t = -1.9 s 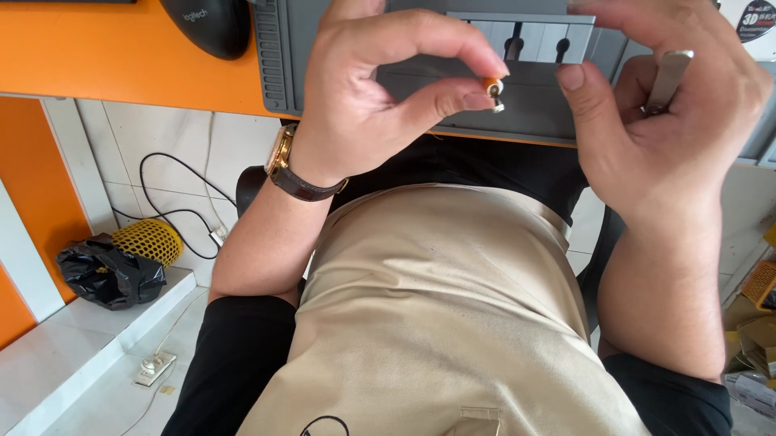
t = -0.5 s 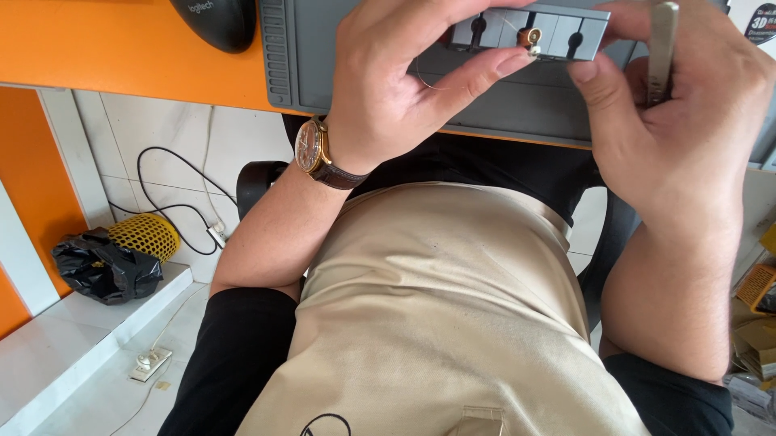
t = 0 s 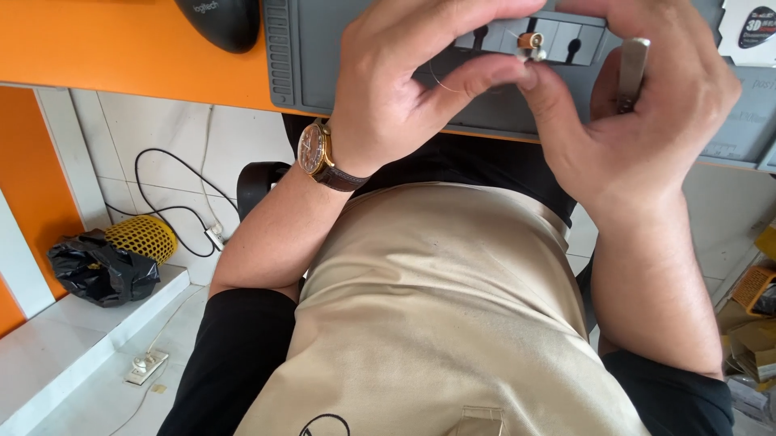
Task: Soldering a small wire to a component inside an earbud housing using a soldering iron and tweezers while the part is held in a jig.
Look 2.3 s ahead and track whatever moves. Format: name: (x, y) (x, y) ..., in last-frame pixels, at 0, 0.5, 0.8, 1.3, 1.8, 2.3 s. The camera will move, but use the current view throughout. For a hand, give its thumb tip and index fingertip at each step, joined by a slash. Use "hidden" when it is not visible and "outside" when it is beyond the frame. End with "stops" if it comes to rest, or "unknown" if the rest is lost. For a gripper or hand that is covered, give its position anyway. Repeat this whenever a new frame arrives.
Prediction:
dark gray metal jig with red knobs: (533, 39) (533, 41) (536, 45) (543, 59) (557, 67) (561, 52)
metal tweezers: (632, 75) (644, 72) (698, 47) (684, 30) (693, 64) (660, 82)
left hand: (528, 66)/(527, 9) (527, 66)/(524, 11) (528, 66)/(530, 12) (519, 56)/(528, 0) (512, 64)/(528, 11) (512, 82)/(530, 2)
right hand: (512, 51)/(575, 23) (579, 68)/(580, 9) (579, 70)/(631, 34) (633, 28)/(601, 34) (613, 73)/(598, 67) (612, 52)/(599, 36)

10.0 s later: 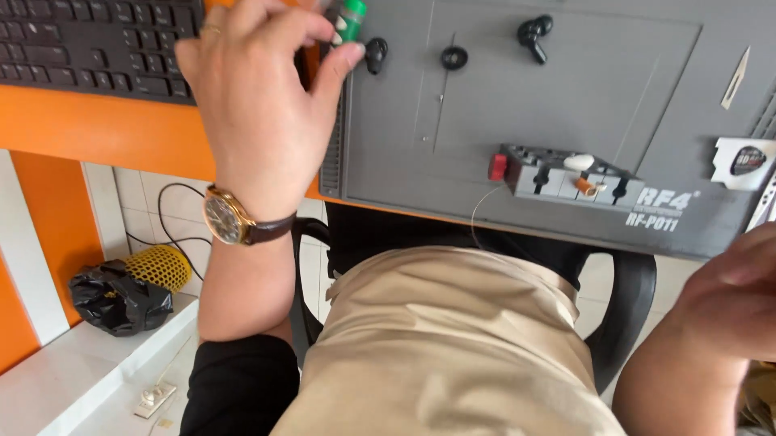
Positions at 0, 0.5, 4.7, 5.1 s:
dark gray metal jig with red knobs: (570, 178) (570, 178) (605, 125) (596, 142)
white earbud with orange stem: (583, 177) (583, 177) (613, 117) (593, 152)
green tube with white markings: (348, 24) (511, 353) hidden hidden
left hand: (355, 42)/(323, 40) (478, 344)/(527, 329) (595, 153)/(620, 100) (575, 166)/(580, 138)
right hand: outside/(759, 260) outside/(630, 408) (710, 297)/(735, 313) (775, 279)/(686, 267)

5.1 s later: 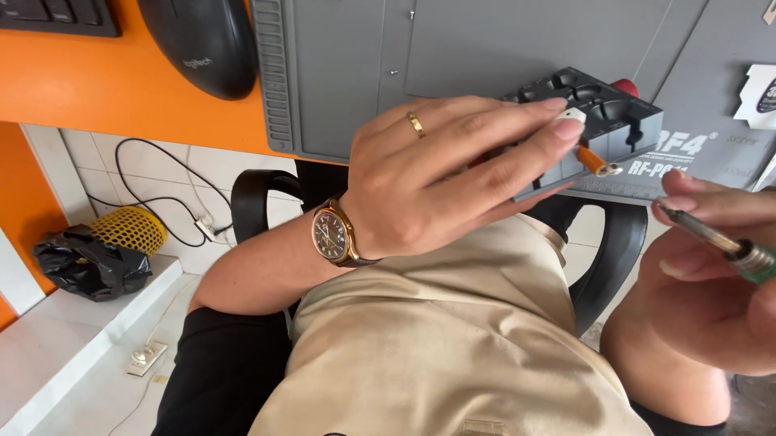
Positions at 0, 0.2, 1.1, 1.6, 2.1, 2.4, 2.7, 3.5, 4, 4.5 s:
dark gray metal jig with red knobs: (588, 127) (591, 139) (598, 151) stops
white earbud with orange stem: (583, 148) (599, 163) (604, 178) stops
green-handled soldering iron: (746, 254) (750, 265) (717, 281) (699, 273) (702, 272) (699, 271) (699, 271) (702, 271) (703, 271) (709, 271)
left hand: (557, 173)/(566, 133) (570, 159)/(584, 141) (584, 160)/(599, 156) (584, 158)/(595, 161) stops
right hand: outside/(677, 266) (751, 256)/(696, 227) (744, 293)/(700, 265) (706, 293)/(695, 257) (710, 291)/(694, 253) (710, 288)/(695, 253) (713, 290)/(697, 248) (723, 289)/(681, 260) (718, 287)/(696, 282) (732, 293)/(705, 273)

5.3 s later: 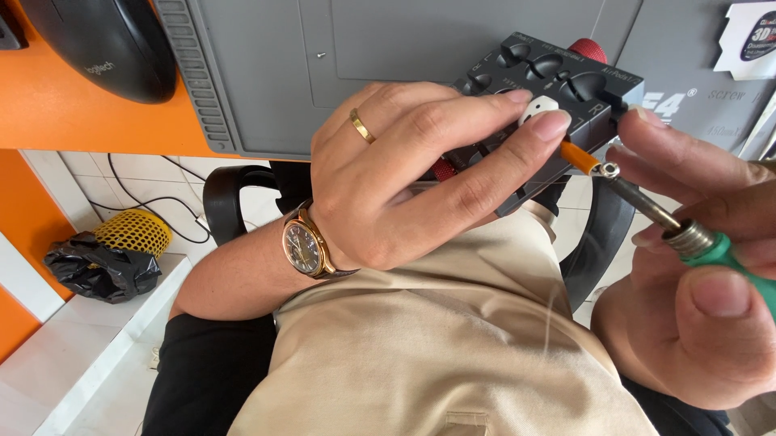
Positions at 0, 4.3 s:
dark gray metal jig with red knobs: (558, 110) (503, 83)
white earbud with orange stem: (566, 145) (506, 122)
left hand: (549, 121)/(553, 124) (483, 105)/(490, 89)
right hand: (697, 247)/(683, 233) (720, 270)/(650, 217)

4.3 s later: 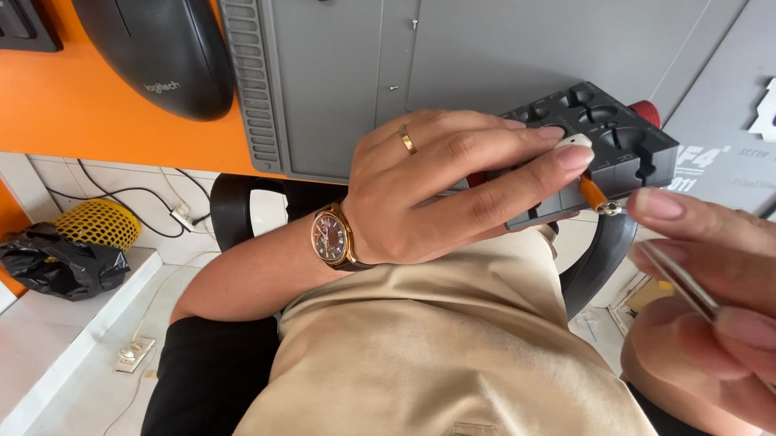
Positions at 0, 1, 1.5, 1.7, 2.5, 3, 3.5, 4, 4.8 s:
dark gray metal jig with red knobs: (588, 145) (575, 145) (572, 146) (573, 145) (576, 143) (579, 142) stops
metal tweezers: (691, 288) (666, 306) (644, 306) (641, 302) (682, 297) (699, 274) (695, 279) (702, 228) (689, 265)
left hand: (561, 159)/(578, 151) (548, 160)/(570, 150) (538, 166)/(565, 150) (546, 163)/(564, 150) (535, 172)/(568, 148) (536, 163)/(570, 147) (511, 179)/(571, 144) (530, 149)/(571, 148) (545, 169)/(574, 149)
right hand: (733, 304)/(665, 250) (613, 295)/(654, 289) (597, 277)/(643, 293) (594, 273)/(635, 292) (632, 259)/(676, 268) (681, 287)/(707, 272) (660, 275)/(700, 266) (752, 262)/(714, 240) (714, 286)/(720, 268)

